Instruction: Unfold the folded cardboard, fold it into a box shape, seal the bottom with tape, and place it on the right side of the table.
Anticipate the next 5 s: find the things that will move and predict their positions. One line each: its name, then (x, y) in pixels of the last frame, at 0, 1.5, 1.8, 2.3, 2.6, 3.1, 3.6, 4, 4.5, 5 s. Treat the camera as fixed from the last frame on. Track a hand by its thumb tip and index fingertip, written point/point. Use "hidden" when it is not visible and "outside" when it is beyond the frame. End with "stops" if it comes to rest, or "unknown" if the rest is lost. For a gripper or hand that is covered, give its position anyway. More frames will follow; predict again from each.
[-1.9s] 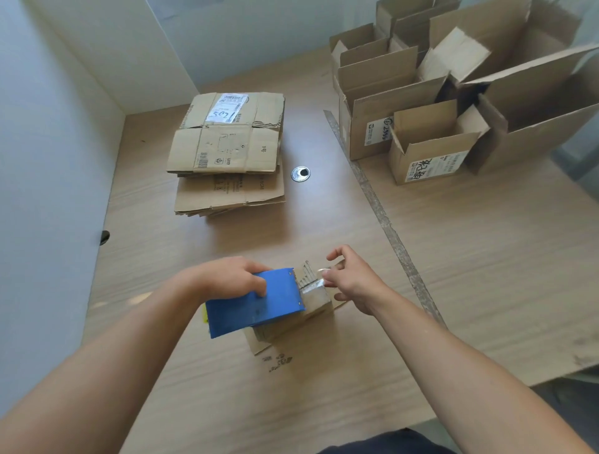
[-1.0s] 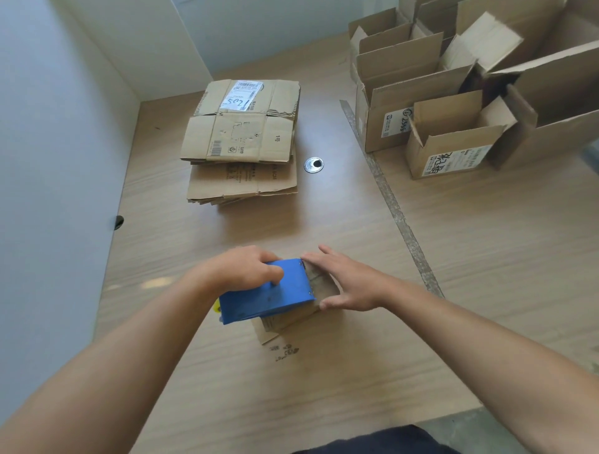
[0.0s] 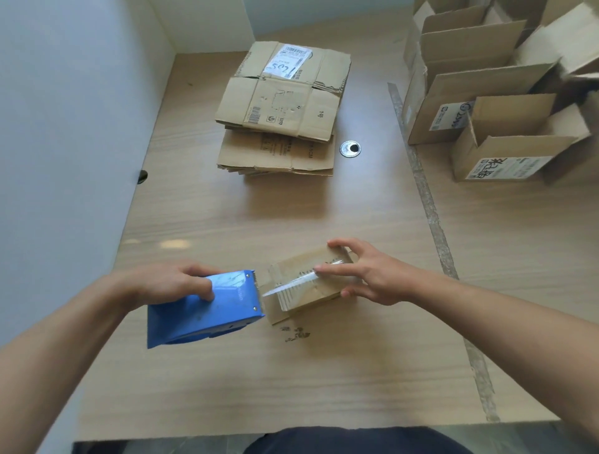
blue tape dispenser: (206, 309) (228, 311) (251, 306) (271, 297) (239, 275) (208, 281) stops
small narrow cardboard box: (311, 281) (300, 282) (301, 282) (302, 278) (304, 277) (288, 282) (287, 277) (287, 279) (291, 291) (292, 285)
left hand: (208, 297)/(236, 292) (208, 305)/(220, 296) (235, 294)/(244, 292) (251, 276)/(250, 276) (216, 275)/(215, 258) (244, 277)/(228, 252) (272, 262)/(273, 263) (262, 263)/(272, 264) (258, 252)/(265, 245) (266, 269)/(261, 248)
right hand: (340, 289)/(318, 265) (330, 263)/(330, 238) (331, 264)/(329, 239) (329, 262)/(333, 235) (330, 261)/(340, 267) (312, 265)/(322, 281) (313, 266)/(319, 279) (323, 274)/(316, 276) (356, 252)/(346, 261) (340, 277)/(345, 258)

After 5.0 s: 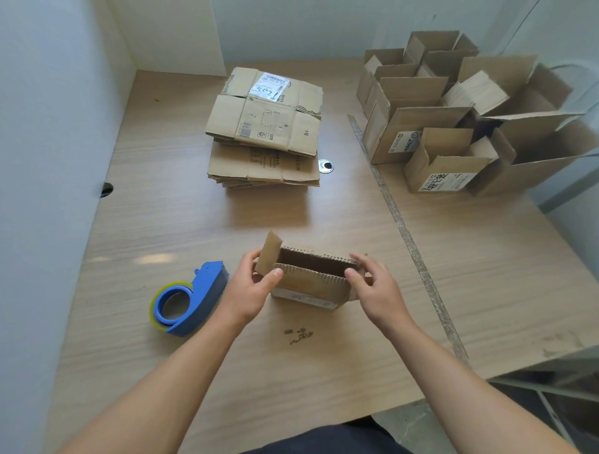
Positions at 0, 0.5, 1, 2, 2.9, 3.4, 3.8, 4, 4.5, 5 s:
small narrow cardboard box: (311, 278) (312, 281) (307, 277) (367, 266) (512, 208) (517, 200) (523, 199) stops
left hand: (281, 266)/(270, 250) (285, 291)/(294, 275) (279, 303)/(279, 287) (336, 265)/(330, 246) (526, 210)/(513, 193) (528, 209)/(511, 193) (477, 199)/(461, 186) (437, 187)/(413, 177) (280, 160)/(278, 140) (270, 130)/(278, 118)
right hand: (347, 270)/(348, 253) (339, 270)/(334, 266) (331, 277)/(334, 263) (402, 297)/(398, 281) (570, 218)/(567, 205) (567, 215)/(566, 195) (521, 189)/(527, 187) (464, 181)/(461, 173) (326, 158)/(328, 154) (330, 165)/(331, 161)

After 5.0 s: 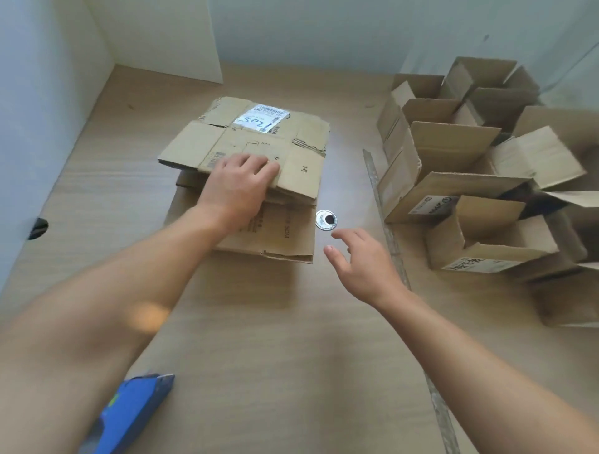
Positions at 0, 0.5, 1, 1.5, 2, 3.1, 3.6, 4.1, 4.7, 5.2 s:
square cardboard box with white label: (250, 147) (276, 139) (322, 332) (307, 435) (304, 429) (300, 379) (309, 369) (304, 391) (371, 435) (296, 448)
left hand: (253, 185)/(266, 170) (219, 165)/(237, 133) outside/(286, 438) outside outside (279, 391)/(267, 355) (285, 380)/(273, 343) (278, 399)/(265, 361) (353, 438)/(338, 397) (256, 443)/(250, 398)
right hand: (328, 245)/(331, 234) (388, 247)/(397, 213) (450, 375)/(470, 311) outside outside/(353, 437) (348, 377)/(341, 336) (357, 348)/(345, 318) (349, 370)/(338, 337) (410, 407)/(400, 374) outside/(269, 403)

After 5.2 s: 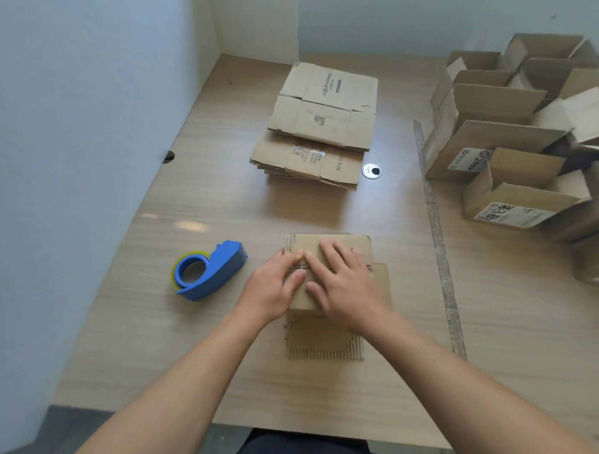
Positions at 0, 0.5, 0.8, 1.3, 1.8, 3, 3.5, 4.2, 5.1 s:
blue tape dispenser: (210, 271) (213, 262) (213, 262) (284, 254) (310, 255) (322, 261) (321, 260) (327, 262) (223, 255)
square cardboard box with white label: (329, 288) (320, 285) (318, 285) (331, 285) (343, 287) (350, 293) (350, 293) (348, 292) (324, 281)
left hand: (304, 270)/(302, 253) (227, 272)/(223, 244) (223, 271)/(220, 236) (276, 276)/(304, 239) (295, 282)/(336, 241) (313, 273)/(346, 247) (313, 272)/(347, 248) (316, 274)/(353, 244) (223, 250)/(264, 237)
right hand: (311, 282)/(314, 264) (311, 272)/(318, 261) (313, 270)/(319, 259) (336, 258)/(331, 230) (345, 257)/(336, 248) (411, 270)/(424, 275) (379, 274)/(388, 275) (365, 262)/(370, 257) (358, 262)/(366, 246)

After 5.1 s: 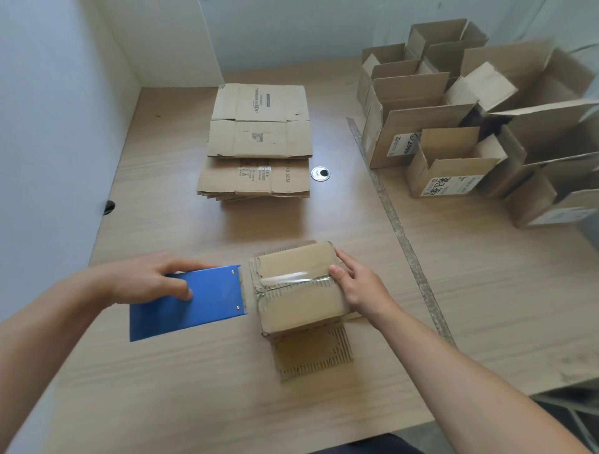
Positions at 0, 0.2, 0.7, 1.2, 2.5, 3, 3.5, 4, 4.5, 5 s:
blue tape dispenser: (189, 302) (169, 312) (171, 319) (220, 315) (193, 302) stops
square cardboard box with white label: (299, 297) (297, 296) (300, 298) (299, 297) (283, 297) (291, 297) (299, 284) (324, 275) (357, 252) (360, 254)
left hand: (188, 296)/(228, 270) (163, 307)/(202, 284) (164, 311)/(197, 298) (232, 299)/(239, 286) (274, 284)/(248, 269) (247, 287)/(248, 270) (238, 279)/(249, 261) (281, 265)/(288, 236) (312, 301)/(310, 258) (315, 259)/(309, 236)
right hand: (328, 267)/(332, 249) (327, 265)/(328, 246) (333, 267)/(332, 250) (334, 264)/(332, 246) (291, 276)/(312, 264) (321, 269)/(323, 261) (344, 274)/(333, 260) (371, 258)/(364, 249) (411, 263)/(399, 255) (336, 291)/(344, 278)

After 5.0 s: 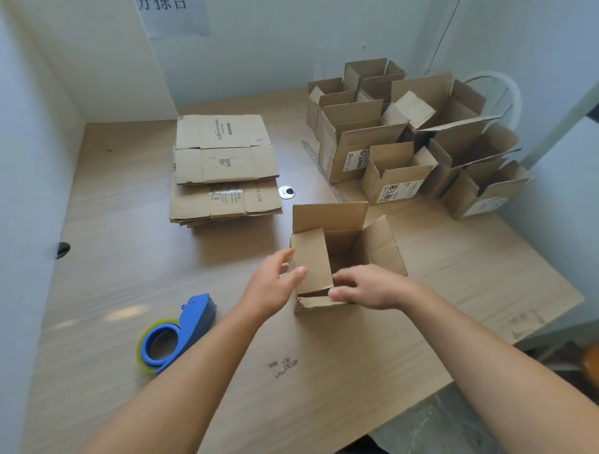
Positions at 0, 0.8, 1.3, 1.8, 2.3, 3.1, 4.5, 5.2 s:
square cardboard box with white label: (339, 257) (378, 252) (414, 214) (428, 195) (433, 190) stops
printed cardboard box with handwritten label: (225, 148) (225, 148) (225, 148) (225, 148) (225, 148) (225, 150) (324, 292) (320, 288)
left hand: (303, 265)/(293, 246) (311, 258)/(312, 246) (389, 209)/(377, 199) (380, 210)/(369, 202) (330, 199)/(321, 191) (243, 185)/(238, 165) (289, 323)/(280, 299) (297, 313)/(281, 292)
right hand: (327, 291)/(329, 281) (363, 308)/(367, 288) (417, 252)/(412, 233) (435, 229)/(428, 209) (413, 160)/(410, 157) (278, 191)/(279, 186) (377, 289)/(374, 241) (363, 284)/(354, 271)

